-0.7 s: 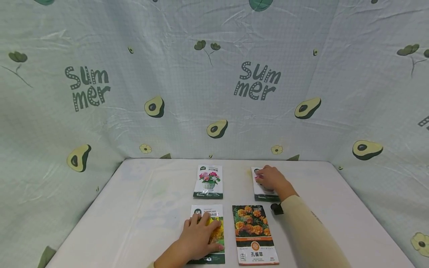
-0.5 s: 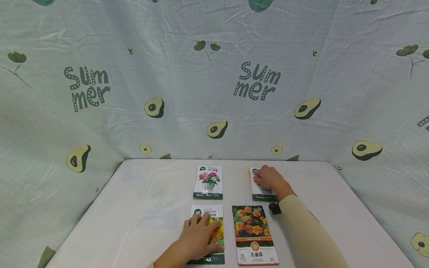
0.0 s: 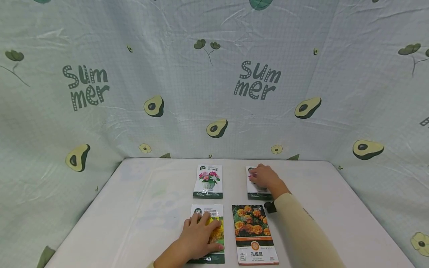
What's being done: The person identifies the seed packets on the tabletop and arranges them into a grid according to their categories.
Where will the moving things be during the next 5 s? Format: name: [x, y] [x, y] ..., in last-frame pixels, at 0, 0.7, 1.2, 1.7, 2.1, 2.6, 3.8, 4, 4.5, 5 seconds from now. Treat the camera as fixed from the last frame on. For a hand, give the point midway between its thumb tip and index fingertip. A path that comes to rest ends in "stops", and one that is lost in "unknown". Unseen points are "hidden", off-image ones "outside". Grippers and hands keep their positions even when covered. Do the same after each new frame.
pink flower seed packet: [259, 183] [254, 183] [252, 183] [249, 182] [247, 182] [245, 182] stops
right hand: [247, 175] [243, 175] [240, 176] [237, 175] [235, 175] [233, 176] stops

